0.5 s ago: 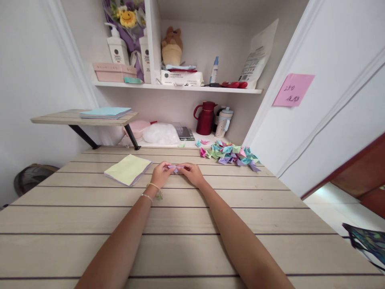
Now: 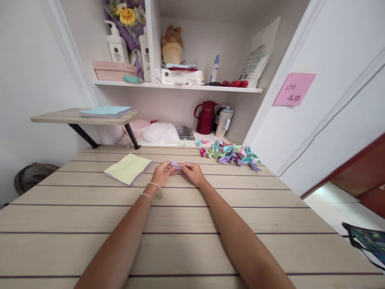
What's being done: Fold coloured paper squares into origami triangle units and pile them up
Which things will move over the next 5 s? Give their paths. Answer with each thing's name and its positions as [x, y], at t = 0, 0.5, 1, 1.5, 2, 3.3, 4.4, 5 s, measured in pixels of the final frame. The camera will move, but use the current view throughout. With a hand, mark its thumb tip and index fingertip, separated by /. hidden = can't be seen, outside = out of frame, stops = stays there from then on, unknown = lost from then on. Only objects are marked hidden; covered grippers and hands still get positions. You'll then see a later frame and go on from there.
left hand: [177, 169]/[176, 166] [176, 167]/[176, 165] [177, 168]/[178, 165] [178, 170]/[178, 168] [178, 170]/[177, 170] [174, 165]/[173, 166] [174, 166]/[172, 164] [169, 162]/[169, 161]
right hand: [181, 167]/[177, 167] [180, 167]/[177, 167] [184, 168]/[178, 166] [181, 167]/[180, 161] [181, 166]/[180, 167] [175, 174]/[175, 174] [177, 169]/[178, 169] [180, 167]/[180, 167]

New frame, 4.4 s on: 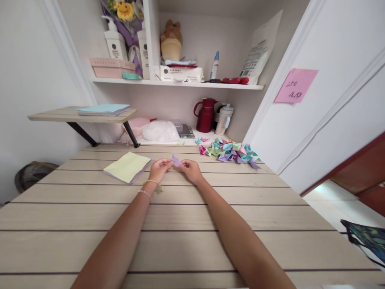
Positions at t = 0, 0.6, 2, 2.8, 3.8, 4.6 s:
yellow paper square: [128, 166] [128, 166] [178, 160] [176, 160] [174, 156] [172, 157]
left hand: [174, 164]/[171, 162] [168, 160]/[168, 159] [172, 164]/[175, 164] [169, 164]/[167, 165] [175, 166]/[175, 159] [170, 160]/[165, 154]
right hand: [177, 167]/[177, 167] [179, 166]/[180, 165] [190, 166]/[190, 150] [185, 163]/[184, 163] [179, 165]/[176, 162] [178, 166]/[181, 157]

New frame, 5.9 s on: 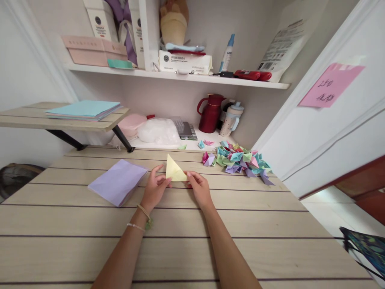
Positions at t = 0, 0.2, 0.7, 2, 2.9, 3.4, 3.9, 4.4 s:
yellow paper square: [174, 170] [178, 174] [180, 180] [182, 182] [179, 182] [177, 181] stops
left hand: [171, 179]/[165, 167] [173, 180]/[173, 177] [173, 179]/[174, 179] [175, 182]/[175, 178] [173, 178]/[173, 180] [178, 188]/[176, 176] [174, 180]/[174, 176] [174, 184]/[176, 175]
right hand: [189, 175]/[185, 173] [187, 178]/[186, 170] [182, 182]/[185, 184] [188, 178]/[187, 176] [188, 177]/[190, 176] [182, 185]/[181, 174] [183, 182]/[181, 182] [183, 182]/[179, 178]

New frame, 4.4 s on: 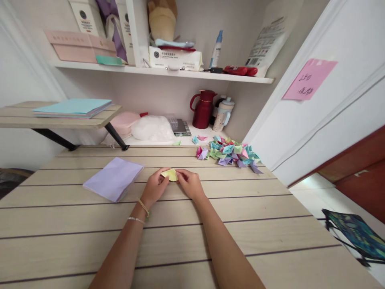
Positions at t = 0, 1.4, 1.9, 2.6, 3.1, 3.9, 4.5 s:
right hand: [178, 175]/[174, 172] [182, 173]/[180, 174] [184, 172]/[183, 172] [177, 178]/[175, 171] [178, 175]/[176, 171] [180, 171]/[180, 170] [175, 179]/[175, 171]

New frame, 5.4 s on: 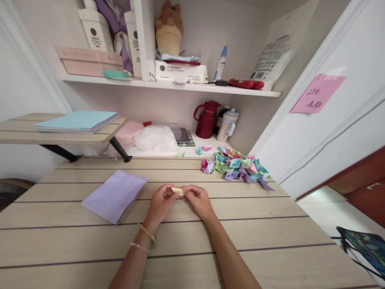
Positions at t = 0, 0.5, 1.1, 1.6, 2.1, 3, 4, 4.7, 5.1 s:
right hand: [184, 192]/[181, 192] [182, 195]/[178, 191] [184, 191]/[179, 186] [183, 191]/[182, 185] [183, 191]/[180, 189] [181, 195]/[179, 195] [182, 195]/[176, 191] [184, 190]/[181, 189] [182, 191]/[180, 191]

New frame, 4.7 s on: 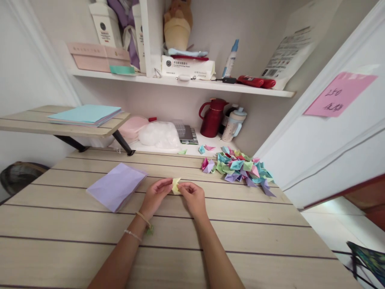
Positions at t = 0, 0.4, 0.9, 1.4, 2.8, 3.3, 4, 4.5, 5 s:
yellow paper square: [176, 185] [175, 187] [171, 187] [170, 188] [213, 179] stops
purple paper square: [117, 185] [117, 185] [117, 185] [117, 185] [117, 185] [115, 184] [176, 162] [175, 177] [172, 186]
left hand: [172, 186]/[173, 180] [174, 190]/[174, 181] [173, 187]/[171, 187] [172, 187]/[172, 190] [164, 181]/[168, 179] [172, 188]/[174, 187] [168, 185]/[170, 183] [165, 183]/[168, 179] unknown
right hand: [181, 187]/[178, 186] [179, 188]/[177, 188] [171, 194]/[173, 184] [173, 193]/[175, 195] [205, 183]/[211, 172] [106, 210]/[106, 217] [189, 178]/[191, 178] [184, 185]/[191, 178] [184, 202]/[184, 183]

